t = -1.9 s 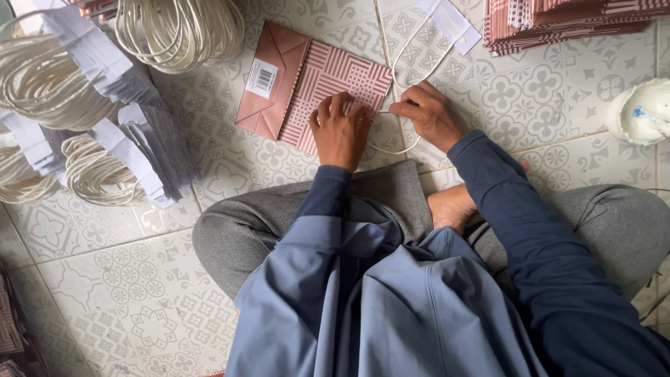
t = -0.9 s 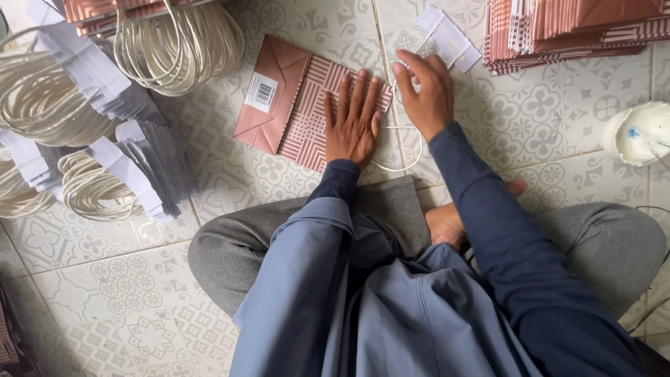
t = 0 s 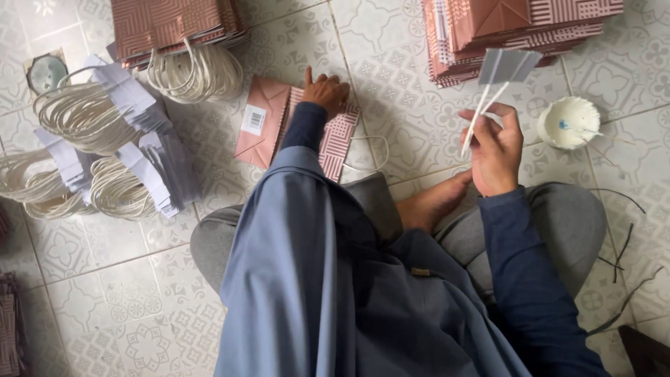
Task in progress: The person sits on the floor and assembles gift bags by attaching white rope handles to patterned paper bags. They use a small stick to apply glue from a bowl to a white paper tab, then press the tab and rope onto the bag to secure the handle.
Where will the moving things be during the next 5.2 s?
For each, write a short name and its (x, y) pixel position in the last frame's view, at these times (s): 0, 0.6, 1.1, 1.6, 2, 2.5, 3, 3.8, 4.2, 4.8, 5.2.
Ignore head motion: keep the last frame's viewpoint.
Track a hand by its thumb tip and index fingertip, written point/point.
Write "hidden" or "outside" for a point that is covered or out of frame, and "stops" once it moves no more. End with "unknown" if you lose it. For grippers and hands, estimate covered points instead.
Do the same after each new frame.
copper patterned paper bag: (296, 128) (332, 94) (328, 90) (322, 85) (322, 81) (323, 83) (324, 87) stops
white rope handle with paper tab: (363, 153) (380, 139) (381, 143) (370, 130) (360, 118) (364, 118) (371, 126) (377, 135) (381, 137) stops
white rope handle with paper tab: (493, 94) (480, 100) (485, 108) (479, 130) (383, 138) (380, 133) (378, 139) (381, 142) (384, 143) stops
left hand: (346, 105)/(342, 97) (309, 153)/(309, 152) (355, 150)/(365, 131) (344, 130)/(352, 109) (334, 128)/(353, 102) (341, 118)/(356, 104) (348, 124)/(360, 108) (351, 134)/(358, 112) (353, 145)/(359, 111) (373, 95)/(376, 80) (370, 100)/(374, 82)
right hand: (476, 115)/(489, 112) (476, 116)/(484, 111) (481, 117)/(491, 113) (496, 140)/(490, 130) (403, 142)/(401, 137) (397, 129)/(394, 122) (396, 132)/(395, 132) (397, 131)/(398, 131) stops

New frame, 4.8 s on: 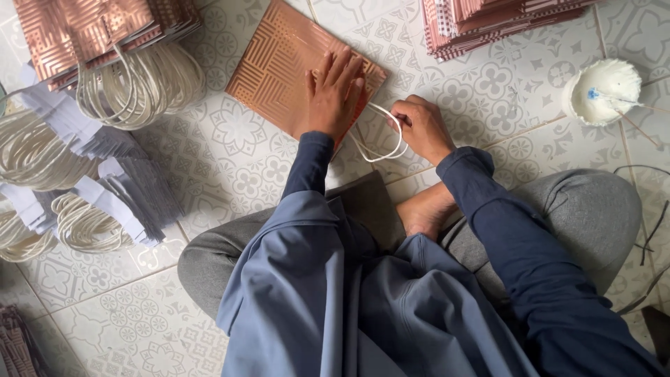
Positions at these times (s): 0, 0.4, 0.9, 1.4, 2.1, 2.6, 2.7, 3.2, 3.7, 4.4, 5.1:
left hand: (359, 80)/(362, 60) (356, 86)/(359, 63) (362, 86)/(359, 60) (365, 86)/(361, 60) (374, 66)/(368, 48) (373, 65)/(366, 46) (373, 65)/(367, 46) (374, 61)/(365, 30) (340, 86)/(331, 53) (370, 61)/(357, 25) (316, 149)/(286, 139)
right hand: (392, 120)/(396, 126) (390, 119)/(398, 123) (392, 120)/(397, 119) (405, 120)/(400, 118) (400, 132)/(389, 116) (384, 147)/(383, 139) (383, 164)/(384, 153) (385, 157)/(386, 150) (376, 166)/(379, 154) (381, 135)/(385, 126) (370, 79)/(373, 59)

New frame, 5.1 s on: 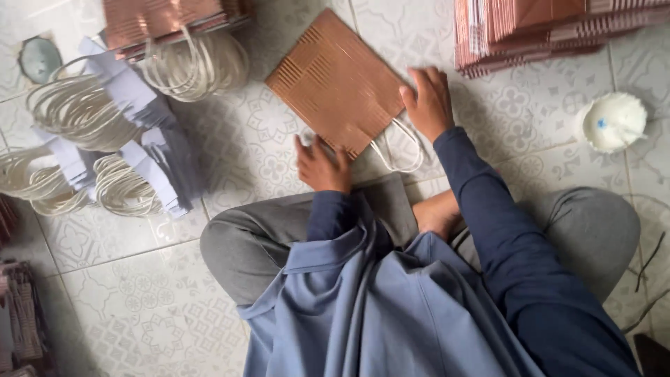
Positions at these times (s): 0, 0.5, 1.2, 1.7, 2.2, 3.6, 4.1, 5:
copper patterned paper bag: (339, 84) (358, 71) (383, 66) (405, 56) outside outside outside outside
white rope handle with paper tab: (396, 145) (393, 161) (399, 197) (412, 195) (348, 151) (176, 40) hidden hidden
white rope handle with paper tab: (398, 147) (395, 163) (402, 200) (415, 198) (352, 154) (180, 44) hidden hidden
left hand: (342, 147)/(316, 134) (337, 148)/(314, 124) (343, 138)/(336, 134) (361, 146)/(348, 132) (284, 119)/(243, 91) outside (513, 8)/outside (451, 19)/outside
right hand: (401, 88)/(407, 71) (413, 113)/(424, 84) (428, 150)/(442, 117) (458, 147)/(478, 116) (381, 83)/(409, 28) (327, 53)/(321, 11) outside outside

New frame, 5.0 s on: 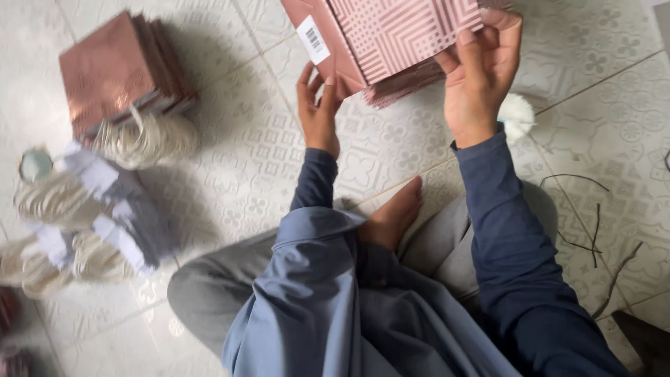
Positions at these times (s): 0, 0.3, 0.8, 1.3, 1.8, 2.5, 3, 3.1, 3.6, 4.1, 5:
copper patterned paper bag: (387, 29) (275, 132) (272, 144) (263, 148) stops
white rope handle with paper tab: hidden hidden hidden (120, 248) (112, 251) (159, 240) (362, 156) (376, 149) (377, 141) stops
white rope handle with paper tab: hidden hidden hidden hidden hidden (161, 233) (366, 156) (379, 151) (380, 143) stops
small glue stick with blue tip: (524, 124) (524, 124) (524, 124) (524, 124) (524, 124) (524, 124) (524, 124) (521, 125) (524, 127) (487, 113) (402, 122)
left hand: (330, 79)/(311, 64) (234, 173)/(213, 153) (252, 171)/(232, 150) (94, 274)/(63, 276) (89, 279)/(75, 277) (170, 249)/(175, 241) (323, 160)/(326, 157) (337, 150)/(339, 147) (383, 173)/(368, 134) (380, 163)/(370, 127) (382, 159)/(369, 131)
right hand: (464, 33)/(483, 24) (332, 167)/(334, 132) (315, 180)/(317, 175) (162, 259)/(148, 238) (132, 264)/(128, 248) (181, 236)/(166, 232) (422, 157)/(417, 140) (505, 132)/(501, 118) (540, 129)/(544, 118) (509, 104)/(509, 100) (391, 117)/(390, 114)

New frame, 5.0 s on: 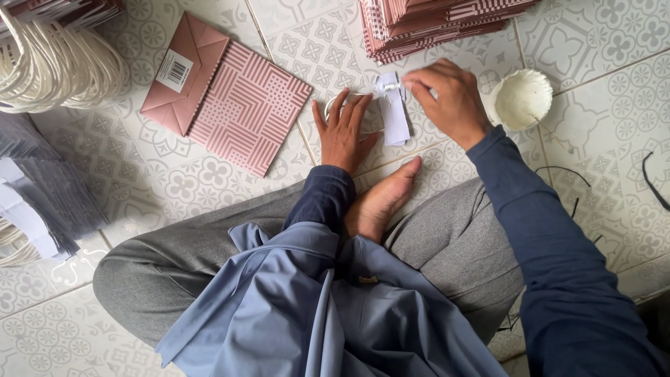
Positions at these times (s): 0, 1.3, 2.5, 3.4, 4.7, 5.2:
white rope handle with paper tab: (379, 110) (379, 110) (318, 34) (308, 24) stops
white rope handle with paper tab: (382, 112) (382, 113) (378, 119) (393, 103) (378, 111) (379, 111)
small glue stick with blue tip: (403, 85) (401, 86) (529, 70) (551, 102) (406, 88) (420, 129)
left hand: (378, 130)/(370, 95) (378, 135)/(370, 98) (322, 57)/(304, 17) (369, 132)/(368, 131) (379, 128)/(368, 96) (379, 126)/(369, 96)
right hand: (405, 83)/(405, 80) (409, 79)/(407, 76) (570, 75)/(566, 73) (574, 99)/(570, 93) (416, 75)/(414, 74) (429, 122)/(425, 120)

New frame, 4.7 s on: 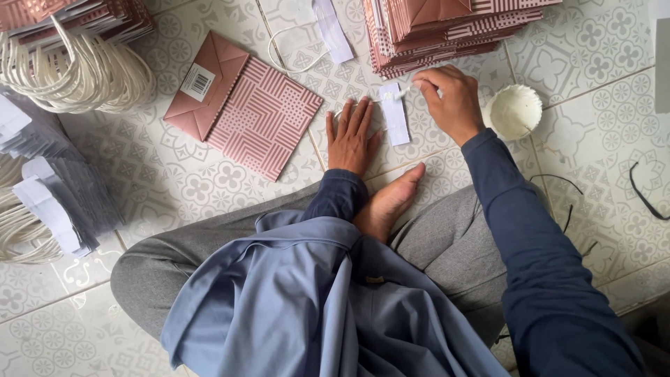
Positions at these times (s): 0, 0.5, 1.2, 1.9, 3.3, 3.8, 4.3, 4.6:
small glue stick with blue tip: (407, 90) (419, 128) (408, 88) (552, 121) (539, 129) (539, 126) (543, 117) (532, 125)
left hand: (381, 132)/(371, 102) (381, 130)/(372, 102) (382, 130)/(372, 101) (381, 132)/(372, 103) (380, 133)/(369, 104) (380, 133)/(369, 105) (382, 134)/(368, 108) (369, 156)/(360, 130)
right hand: (416, 80)/(414, 80) (428, 122)/(424, 120) (428, 75)/(421, 76) (573, 135)/(568, 124) (534, 150)/(534, 142) (544, 141)/(533, 137) (531, 126)/(523, 120) (378, 147)/(377, 138)

